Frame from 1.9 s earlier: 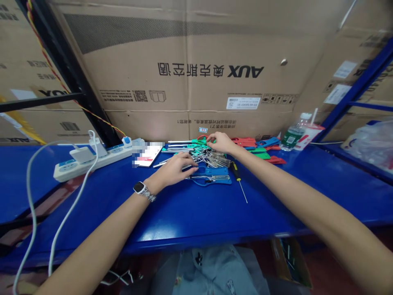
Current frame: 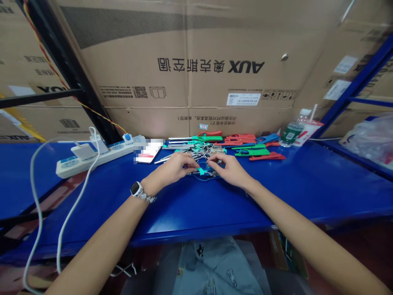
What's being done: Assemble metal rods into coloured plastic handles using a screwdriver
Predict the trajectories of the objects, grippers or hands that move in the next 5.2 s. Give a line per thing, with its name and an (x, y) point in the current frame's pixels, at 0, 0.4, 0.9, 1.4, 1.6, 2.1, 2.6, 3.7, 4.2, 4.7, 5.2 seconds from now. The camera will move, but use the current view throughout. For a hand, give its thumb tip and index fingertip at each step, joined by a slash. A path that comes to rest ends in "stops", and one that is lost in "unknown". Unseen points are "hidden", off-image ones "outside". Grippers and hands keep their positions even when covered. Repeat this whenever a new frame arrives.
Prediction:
left hand: (200, 168)/(201, 171) (199, 173)/(202, 175) (201, 172)/(204, 174) (201, 173)/(201, 174) (199, 173)/(197, 173) (200, 175)/(200, 179) (200, 176)/(198, 180) (199, 176)/(198, 180) (192, 175)/(195, 171) (193, 174)/(195, 174) (197, 169)/(196, 173)
right hand: (207, 164)/(207, 165) (211, 172)/(206, 165) (210, 173)/(204, 168) (202, 175)/(203, 173) (203, 173)/(204, 174) (204, 172)/(204, 174) stops

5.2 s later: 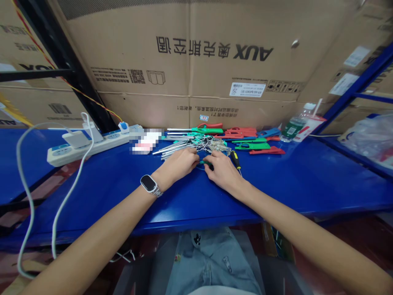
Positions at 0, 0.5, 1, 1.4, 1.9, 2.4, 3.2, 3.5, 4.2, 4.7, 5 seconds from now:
blue handle cover half: hidden hidden hidden hidden (212, 155) (212, 155) (212, 155) (207, 157) (208, 159) (203, 160) (204, 163)
left hand: (196, 161)/(195, 166) (197, 160)/(196, 165) (200, 167)/(199, 167) (199, 170)/(202, 165) (196, 136)/(196, 139) (192, 131)/(195, 131) (201, 146)/(199, 147) (200, 159)/(198, 157) (198, 163)/(200, 161) (194, 172)/(198, 159) (195, 171)/(200, 162)
right hand: (206, 164)/(202, 164) (205, 163)/(204, 166) (203, 173)/(201, 164) (210, 160)/(203, 154) (216, 137)/(209, 135) (213, 134)/(205, 130) (212, 151)/(212, 149) (209, 161)/(210, 157) (211, 163)/(206, 159) (209, 163)/(205, 159) (208, 171)/(205, 160)

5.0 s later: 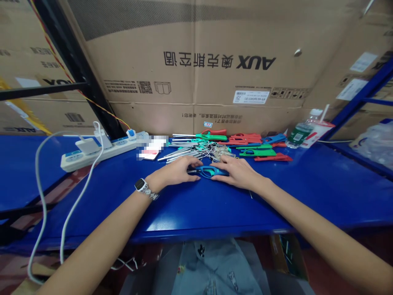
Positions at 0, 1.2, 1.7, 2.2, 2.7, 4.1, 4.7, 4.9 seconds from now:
left hand: (199, 178)/(204, 168) (214, 180)/(207, 168) (212, 179)/(207, 169) (212, 178)/(208, 168) (206, 178)/(205, 171) (189, 173)/(192, 172) (192, 173)/(196, 173) (193, 175)/(196, 172)

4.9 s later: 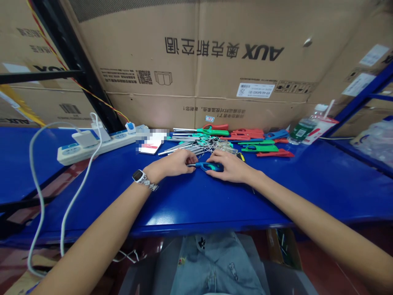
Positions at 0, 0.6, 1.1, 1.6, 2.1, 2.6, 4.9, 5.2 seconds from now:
blue handle half with metal rod: (206, 166) (207, 167) (213, 168) (214, 169) (207, 167) (211, 149) (191, 143) (192, 144)
blue handle cover half: (208, 165) (209, 166) (218, 166) (218, 168) (209, 166) (213, 151) hidden hidden
left hand: (195, 170)/(197, 167) (199, 171)/(206, 164) (218, 173)/(214, 163) (216, 176)/(214, 166) (213, 176)/(211, 152) (209, 141)/(206, 154) (192, 147)/(188, 153) (192, 146)/(189, 153)
right hand: (207, 172)/(205, 166) (207, 173)/(206, 166) (225, 154)/(220, 152) (223, 161)/(224, 164) (203, 165)/(213, 169) (216, 147)/(220, 165) unknown

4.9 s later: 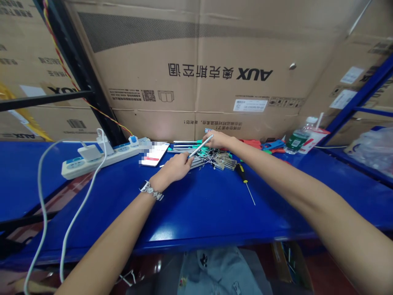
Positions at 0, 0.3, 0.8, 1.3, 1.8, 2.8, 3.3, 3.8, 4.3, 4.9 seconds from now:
blue handle half with metal rod: (192, 155) (192, 156) (206, 161) (207, 164) (208, 164) (208, 166) (207, 165) (202, 163) (202, 166) (204, 167)
small green collar: hidden hidden hidden hidden (216, 168) (217, 167) (216, 167) (234, 151) (231, 155) (235, 154)
left hand: (192, 159)/(189, 165) (193, 159)/(189, 165) (207, 164)/(201, 169) (208, 167)/(202, 172) (208, 168)/(203, 170) (206, 169)/(201, 172) (208, 168)/(202, 170) (203, 166)/(196, 171) (203, 169)/(197, 173) (205, 171)/(198, 176)

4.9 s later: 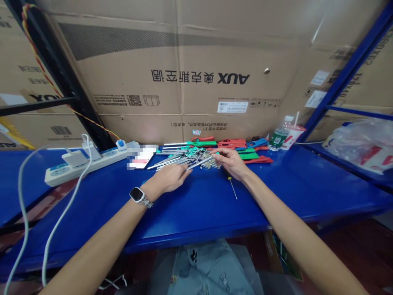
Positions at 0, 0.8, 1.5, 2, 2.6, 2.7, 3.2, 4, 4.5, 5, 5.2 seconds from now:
blue handle half with metal rod: (190, 167) (191, 166) (191, 165) (193, 166) (195, 164) (195, 165) (198, 166) (196, 164) (195, 164) (194, 167) (194, 167)
small green collar: (217, 153) (215, 152) (216, 151) hidden hidden hidden (204, 162) (203, 161) (203, 160) (198, 164) (197, 165)
left hand: (191, 171)/(185, 176) (192, 169)/(186, 175) (192, 168)/(185, 175) (192, 168)/(186, 174) (191, 174)/(196, 148) (191, 174)/(196, 148) (197, 174)/(198, 144) (199, 168)/(199, 169) (198, 167)/(199, 168) (198, 170)/(196, 168) (198, 170)/(197, 166)
right hand: (213, 155)/(211, 154) (213, 147)/(217, 151) (212, 150)/(214, 151) (207, 159)/(211, 156) (191, 163)/(200, 166) (190, 164)/(199, 166) (192, 163)/(199, 165) (198, 157)/(201, 161) (207, 152)/(205, 157) (198, 158)/(203, 163) (196, 159)/(204, 164)

